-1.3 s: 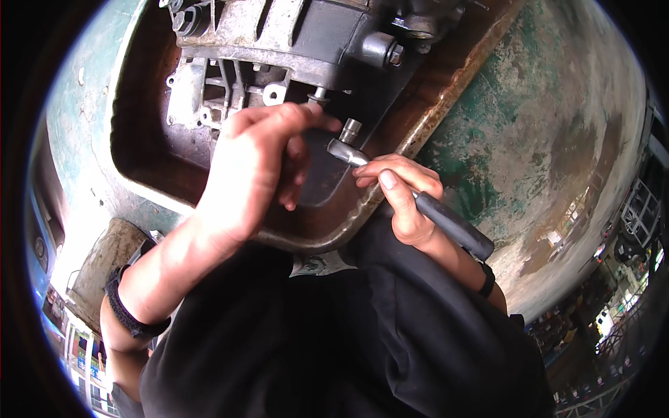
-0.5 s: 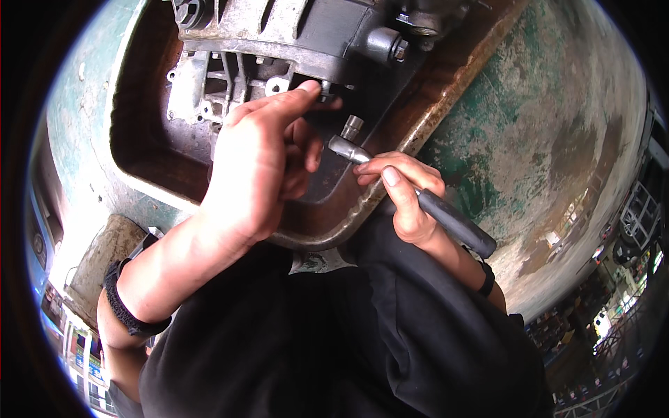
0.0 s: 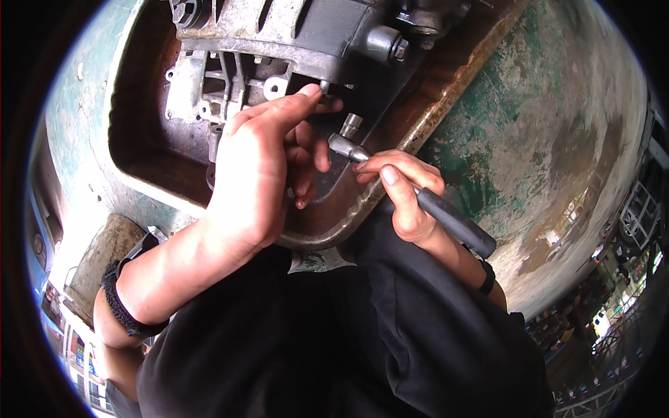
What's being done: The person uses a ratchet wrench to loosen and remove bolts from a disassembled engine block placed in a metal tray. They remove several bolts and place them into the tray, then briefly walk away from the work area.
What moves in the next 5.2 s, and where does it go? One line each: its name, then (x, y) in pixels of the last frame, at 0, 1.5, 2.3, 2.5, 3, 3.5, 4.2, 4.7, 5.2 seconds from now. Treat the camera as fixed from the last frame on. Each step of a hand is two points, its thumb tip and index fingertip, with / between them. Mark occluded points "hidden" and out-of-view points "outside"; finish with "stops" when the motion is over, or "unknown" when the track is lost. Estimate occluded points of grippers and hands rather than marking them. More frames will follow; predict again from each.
ratchet wrench with black handle: (414, 189) (407, 158) (406, 162) (403, 167) (391, 168) (318, 176) (412, 157) (369, 182) (422, 143)
left hand: (332, 92)/(334, 108) (339, 115)/(355, 137) (321, 107)/(333, 137) (318, 100)/(334, 140) (324, 88)/(347, 113) (346, 102)/(363, 108) (338, 93)/(358, 111) (334, 91)/(353, 98) (337, 90)/(361, 99)
right hand: (381, 166)/(363, 166) (371, 140)/(368, 132) (410, 180)/(405, 181) (421, 243)/(411, 203) (406, 227)/(426, 224) (274, 224)/(291, 213) (452, 193)/(442, 146) (360, 209)/(367, 165) (481, 158)/(456, 141)

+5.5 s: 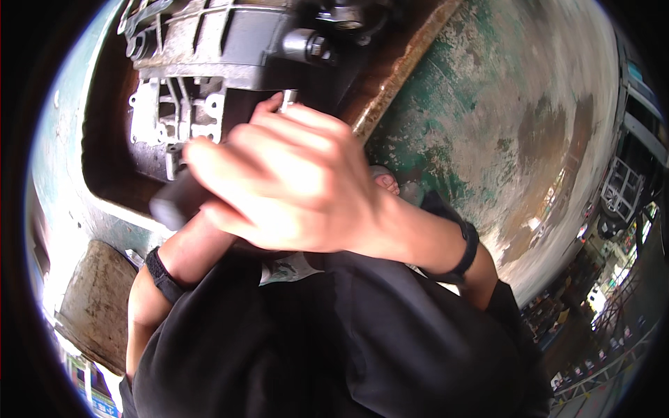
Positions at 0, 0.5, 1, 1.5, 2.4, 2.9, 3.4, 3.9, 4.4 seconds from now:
ratchet wrench with black handle: (230, 167) (366, 144) (269, 181) (212, 173) (449, 187) (439, 184) (444, 181) (442, 178) (431, 177)
left hand: (280, 94)/(302, 101) (276, 92)/(295, 108) (285, 99)/(297, 109) (285, 98)/(306, 107) (277, 92)/(301, 97) (282, 95)/(289, 96) (275, 95)/(293, 98) (274, 89)/(295, 94) (275, 92)/(293, 102)
right hand: (218, 204)/(205, 148) (400, 166)/(409, 129) (245, 206)/(268, 155) (213, 188)/(213, 163) (502, 217)/(494, 198) (479, 210)/(471, 191) (459, 204)/(467, 179) (453, 205)/(463, 180) (463, 203)/(461, 182)

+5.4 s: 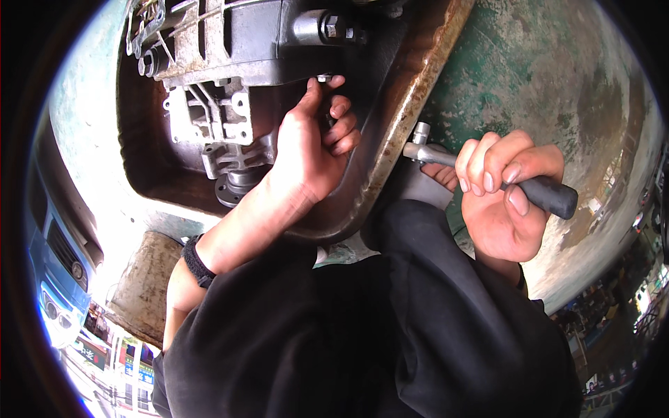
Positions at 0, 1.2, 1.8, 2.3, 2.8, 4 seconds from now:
ratchet wrench with black handle: (483, 169) (481, 170) (482, 170) (475, 170) (433, 204) (380, 271)
steel flange bolt: hidden (332, 122) (332, 131) (344, 135) hidden hidden
steel flange bolt: (324, 78) (323, 80) (324, 94) (369, 159) (235, 166) hidden
left hand: (314, 76)/(338, 79) (310, 79)/(338, 85) (320, 100)/(337, 109) (355, 170)/(375, 131) (202, 178)/(220, 177) (325, 178)/(338, 159)
right hand: (520, 204)/(518, 173) (503, 199)/(511, 169) (508, 196)/(507, 169) (498, 202)/(507, 173) (446, 240)/(453, 213) (370, 318)/(364, 313)

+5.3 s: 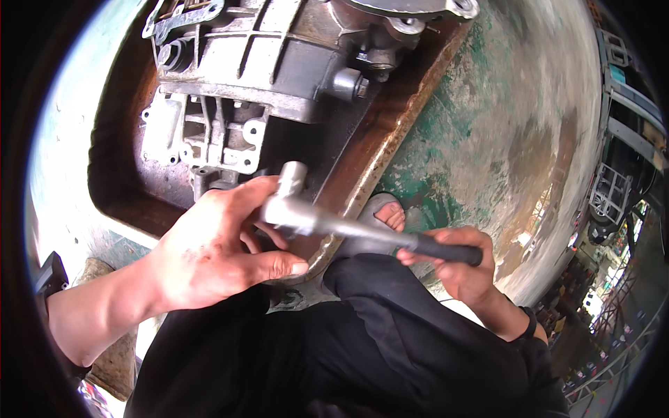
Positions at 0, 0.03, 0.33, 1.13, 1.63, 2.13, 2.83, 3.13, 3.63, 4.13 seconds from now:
ratchet wrench with black handle: (376, 235) (370, 239) (305, 216) (305, 179) (300, 176) (175, 208) hidden hidden hidden hidden
left hand: (290, 258)/(284, 207) (291, 255)/(280, 212) (269, 205)/(233, 191) (218, 162)/(216, 132) (232, 167)/(216, 135) (196, 178)/(188, 149) (238, 137)/(256, 97) (225, 145)/(234, 114) (227, 141)/(242, 125) (212, 133)/(227, 104)
right hand: (439, 265)/(437, 223) (430, 272)/(428, 232) (345, 249)/(336, 210) (346, 214)/(341, 173) (348, 229)/(350, 200) (225, 253)/(215, 226) (271, 183)/(283, 160) (241, 180)/(255, 138) (252, 181)/(261, 143) (247, 169)/(254, 139)

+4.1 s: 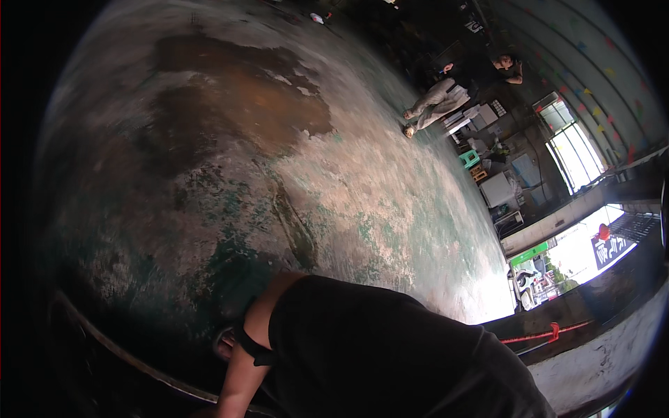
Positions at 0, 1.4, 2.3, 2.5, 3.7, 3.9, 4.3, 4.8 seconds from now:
right hand: outside (233, 412)/(228, 407) (220, 411)/(216, 412) (221, 408)/(218, 410) (497, 297)/(486, 291) (494, 254)/(484, 254) (495, 210)/(488, 210) (475, 221)/(471, 225)

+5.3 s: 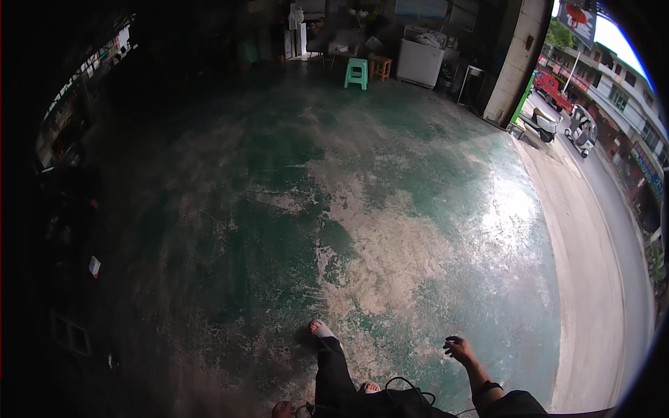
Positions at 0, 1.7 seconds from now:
left hand: (290, 395)/(292, 398) (278, 78)/(278, 81)
right hand: (446, 344)/(445, 341) (335, 93)/(335, 96)

